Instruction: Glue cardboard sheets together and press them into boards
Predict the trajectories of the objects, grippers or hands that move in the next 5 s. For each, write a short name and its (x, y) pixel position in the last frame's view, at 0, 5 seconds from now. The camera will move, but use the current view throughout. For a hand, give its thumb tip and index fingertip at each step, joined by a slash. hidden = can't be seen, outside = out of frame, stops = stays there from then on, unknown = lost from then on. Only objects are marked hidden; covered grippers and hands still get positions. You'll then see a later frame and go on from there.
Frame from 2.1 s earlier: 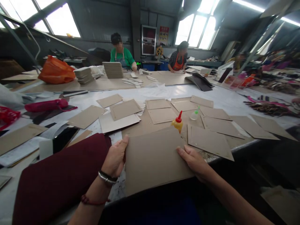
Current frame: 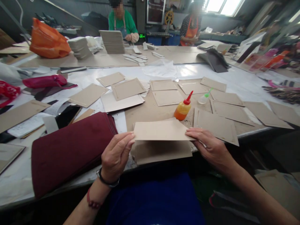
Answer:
glue bottle with red nozzle: (183, 109) (202, 145)
tan cardboard sheet: (161, 130) (163, 140)
stack of tan cardboard sheets: (161, 136) (162, 143)
left hand: (131, 143)/(135, 137) (155, 170)/(151, 156)
right hand: (193, 140)/(186, 135) (211, 153)/(210, 142)

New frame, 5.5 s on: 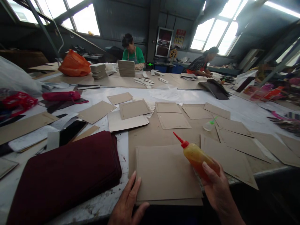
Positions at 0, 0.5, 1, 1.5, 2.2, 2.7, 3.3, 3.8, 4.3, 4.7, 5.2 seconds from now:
glue bottle with red nozzle: (199, 159) (198, 164) (176, 162) (166, 153) (164, 147) (163, 147) (163, 148) (162, 145) (167, 162) (171, 181) (174, 189)
left hand: (143, 202)/(141, 180) (138, 205)/(138, 190) (137, 206)/(138, 192) (136, 205)/(138, 191) (137, 204)/(138, 190) (136, 204)/(138, 194) (136, 205)/(137, 195) (137, 205)/(137, 195) stops
right hand: (204, 163)/(207, 157) (208, 166)/(203, 155) (176, 168)/(182, 151) (164, 157)/(171, 145) (161, 146)/(170, 141) (159, 146)/(170, 142) (159, 146)/(170, 142) (159, 145)/(170, 140) (163, 160)/(173, 154) (168, 179)/(177, 171) (170, 190)/(179, 177)

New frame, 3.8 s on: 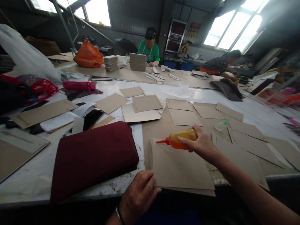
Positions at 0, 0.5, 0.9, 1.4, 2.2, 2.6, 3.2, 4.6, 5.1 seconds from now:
glue bottle with red nozzle: (181, 139) (188, 154) (192, 171) (195, 178) (203, 184) (234, 192) (270, 205) (269, 207) (240, 162)
right hand: (179, 138)/(188, 134) (184, 151)/(193, 147) (191, 168)/(198, 163) (193, 177)/(200, 168) (201, 184)/(207, 174) (231, 190)/(237, 182) (267, 202)/(270, 194) (267, 205)/(271, 197) (241, 160)/(247, 159)

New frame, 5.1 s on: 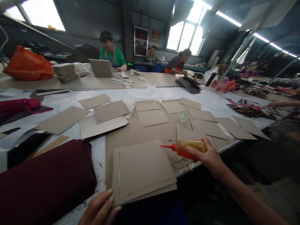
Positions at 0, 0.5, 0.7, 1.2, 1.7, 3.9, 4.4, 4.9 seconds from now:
glue bottle with red nozzle: (189, 149) (191, 152) (197, 163) (194, 157) (196, 158) hidden (177, 131) (164, 128)
right hand: (188, 147)/(194, 144) (190, 151)/(197, 146) (197, 162)/(201, 155) (192, 156)/(198, 150) (194, 158)/(200, 151) unknown

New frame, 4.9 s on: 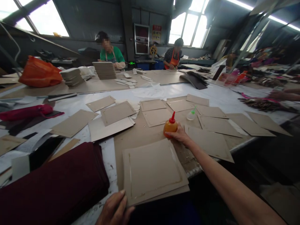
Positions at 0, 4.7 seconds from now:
glue bottle with red nozzle: (171, 128) (182, 125)
right hand: (167, 132)/(171, 124) (175, 129)/(182, 121)

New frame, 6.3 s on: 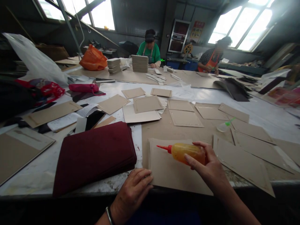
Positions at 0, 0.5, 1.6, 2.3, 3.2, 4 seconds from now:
glue bottle with red nozzle: (191, 167) (181, 147) (180, 146) (179, 142) (183, 149) (190, 181)

